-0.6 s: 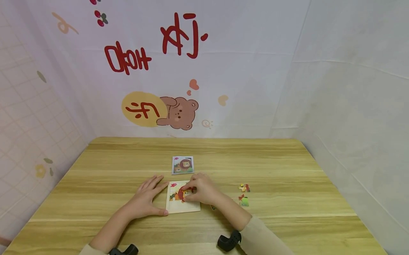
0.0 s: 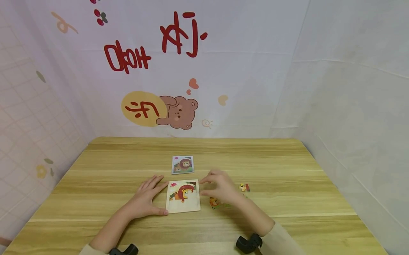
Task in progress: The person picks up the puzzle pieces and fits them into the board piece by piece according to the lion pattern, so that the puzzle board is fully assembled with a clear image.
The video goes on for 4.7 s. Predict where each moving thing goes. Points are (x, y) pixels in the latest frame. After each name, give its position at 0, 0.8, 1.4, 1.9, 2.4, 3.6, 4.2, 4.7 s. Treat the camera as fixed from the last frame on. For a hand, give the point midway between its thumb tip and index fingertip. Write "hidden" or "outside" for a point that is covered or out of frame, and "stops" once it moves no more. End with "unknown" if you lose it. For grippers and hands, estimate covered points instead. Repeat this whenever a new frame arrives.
lion face and red mane puzzle piece: (245, 187) (245, 187) (245, 187) (244, 187) (237, 186) (199, 193) (191, 193) (191, 193)
right hand: (200, 191) (235, 189) (246, 190) (246, 189) (240, 189) (201, 196) (192, 197) (192, 197)

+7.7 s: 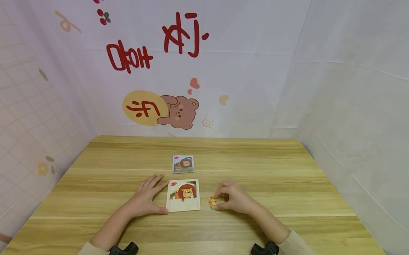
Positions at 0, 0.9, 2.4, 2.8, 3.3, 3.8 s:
orange lion cub puzzle piece: (213, 203) (188, 203) (174, 202) (173, 203) (173, 203) hidden
right hand: (214, 208) (189, 206) (173, 207) (173, 205) (171, 204) unknown

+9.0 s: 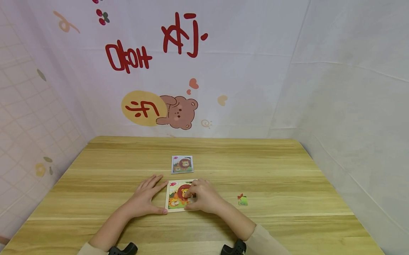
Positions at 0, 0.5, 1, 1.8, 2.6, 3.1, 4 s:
right hand: (184, 207) (178, 206) (178, 207) (198, 205) (228, 202) (240, 205) (245, 204)

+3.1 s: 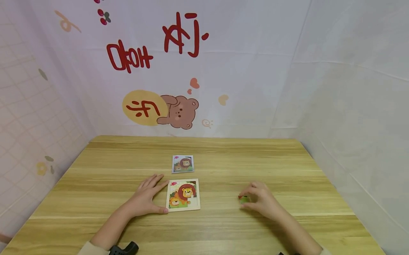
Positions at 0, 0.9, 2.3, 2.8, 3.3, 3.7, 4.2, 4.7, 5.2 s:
green bush puzzle piece: (244, 200) (243, 200) (208, 200) (200, 200) (193, 202) (192, 201) (192, 201) (192, 201) hidden
right hand: (240, 205) (245, 204) (210, 203) (200, 204) (194, 205) stops

